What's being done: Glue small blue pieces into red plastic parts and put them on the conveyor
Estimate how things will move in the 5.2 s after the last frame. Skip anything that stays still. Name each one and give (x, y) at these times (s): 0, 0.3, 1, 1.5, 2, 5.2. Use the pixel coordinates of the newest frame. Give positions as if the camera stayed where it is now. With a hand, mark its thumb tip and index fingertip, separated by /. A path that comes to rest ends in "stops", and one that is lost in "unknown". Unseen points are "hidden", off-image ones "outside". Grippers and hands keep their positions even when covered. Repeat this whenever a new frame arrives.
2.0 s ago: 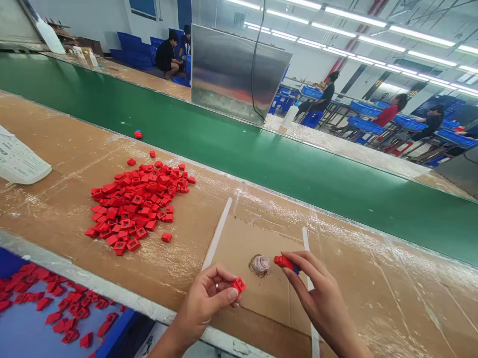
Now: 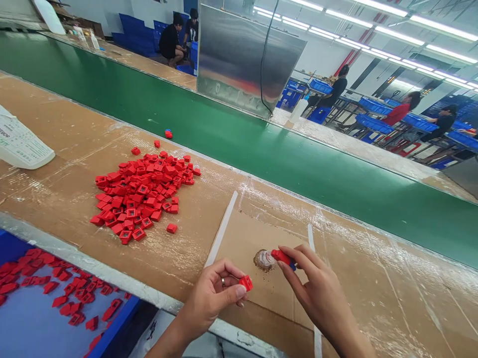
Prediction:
red plastic part with blue tip: (283, 259) (288, 257) (260, 281) (258, 282) (256, 287) hidden
left hand: (247, 290)/(244, 281) (250, 294)/(247, 277) (249, 290)/(250, 272) (250, 289)/(251, 273) (251, 290)/(257, 282) unknown
right hand: (283, 260)/(277, 252) (289, 260)/(283, 251) (262, 288)/(258, 272) (260, 290)/(256, 273) (256, 295)/(252, 281) (238, 170)/(238, 168)

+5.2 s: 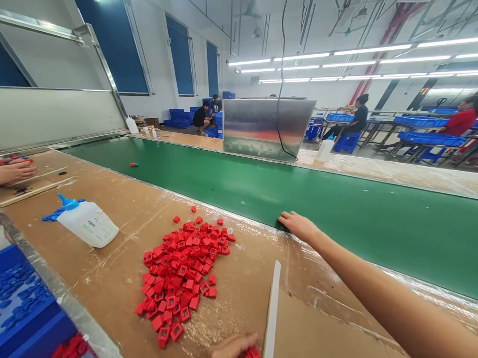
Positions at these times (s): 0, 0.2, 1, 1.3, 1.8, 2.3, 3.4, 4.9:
small red plastic cap: hidden (254, 349) outside outside outside outside outside outside
red plastic part with blue tip: hidden (319, 231) outside outside outside outside outside outside
right hand: (280, 227)/(279, 224) (312, 233)/(315, 233) outside outside outside outside outside outside

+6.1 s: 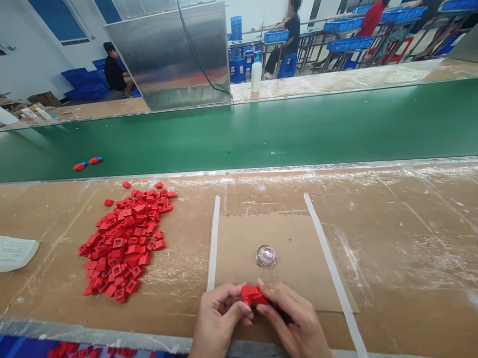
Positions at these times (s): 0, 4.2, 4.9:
small red plastic cap: hidden (206, 225) (237, 277)
red plastic part with blue tip: (95, 160) (186, 174) (294, 276)
left hand: (253, 300)/(254, 293) (203, 213)/(209, 214) (236, 280)/(236, 266)
right hand: (263, 305)/(255, 293) (181, 177)/(187, 178) (299, 262)/(291, 242)

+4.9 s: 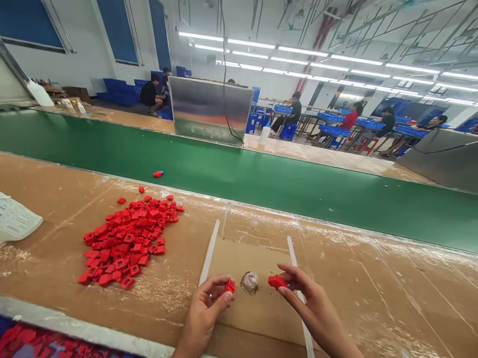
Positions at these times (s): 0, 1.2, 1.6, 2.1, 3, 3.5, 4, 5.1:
small red plastic cap: (230, 287) (238, 304) (237, 305) (232, 304) (232, 304) (233, 306) (233, 312) (245, 321)
red plastic part with blue tip: (278, 282) (262, 283) (258, 283) (263, 282) (244, 305) (244, 307) (243, 314) (252, 325)
left hand: (230, 289)/(229, 279) (240, 311)/(243, 299) (239, 310)/(243, 299) (232, 312)/(233, 295) (234, 310)/(236, 295) (236, 311)/(238, 299) (236, 312)/(242, 302) (247, 319)/(248, 329)
right hand: (281, 283)/(276, 269) (263, 287)/(259, 281) (261, 288)/(257, 284) (265, 290)/(262, 280) (247, 314)/(246, 298) (245, 316)/(242, 301) (243, 320)/(239, 313) (244, 328)/(230, 336)

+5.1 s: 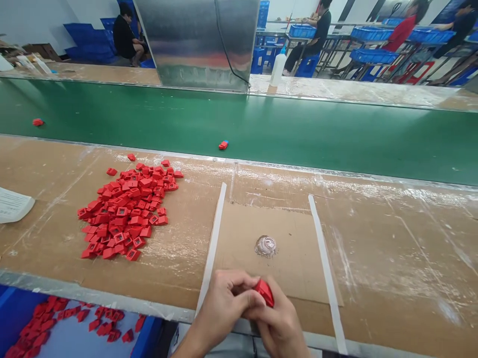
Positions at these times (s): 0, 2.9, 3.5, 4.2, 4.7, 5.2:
small red plastic cap: hidden (217, 257) (234, 269) stops
red plastic part with blue tip: (223, 145) (343, 187) (319, 249) (258, 253) (251, 257) (250, 259)
left hand: (260, 288)/(263, 297) (218, 256)/(219, 252) (237, 276)/(237, 262) (233, 274)/(236, 264) stops
right hand: (258, 298)/(242, 307) (339, 194)/(324, 185) (319, 248)/(306, 238) (279, 247)/(269, 240) (277, 250)/(269, 244) (275, 252)/(269, 247)

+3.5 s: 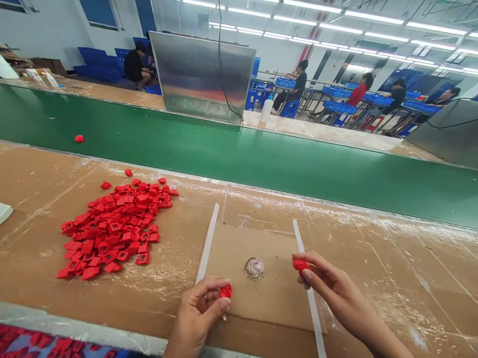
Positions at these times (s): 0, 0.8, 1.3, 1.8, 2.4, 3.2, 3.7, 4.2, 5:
small red plastic cap: (226, 291) (224, 293) (224, 294) (224, 295) (225, 294) (228, 297) (228, 297) (229, 300) (238, 302)
red plastic part with blue tip: (301, 265) (252, 268) (246, 271) (244, 274) (243, 272) (230, 299) (229, 299) (230, 300) (248, 300)
left hand: (229, 298)/(229, 284) (224, 296)/(228, 286) (225, 298)/(229, 287) (225, 298)/(229, 287) (227, 299)/(230, 285) (228, 304)/(232, 285) (230, 304)/(234, 286) (235, 304)/(237, 292) (242, 306)/(245, 293)
right hand: (305, 269)/(294, 260) (270, 268)/(260, 261) (267, 270)/(260, 266) (266, 273)/(260, 269) (267, 266)/(262, 260) (244, 303)/(241, 286) (242, 304)/(238, 289) (243, 306)/(236, 295) (252, 310)/(249, 293)

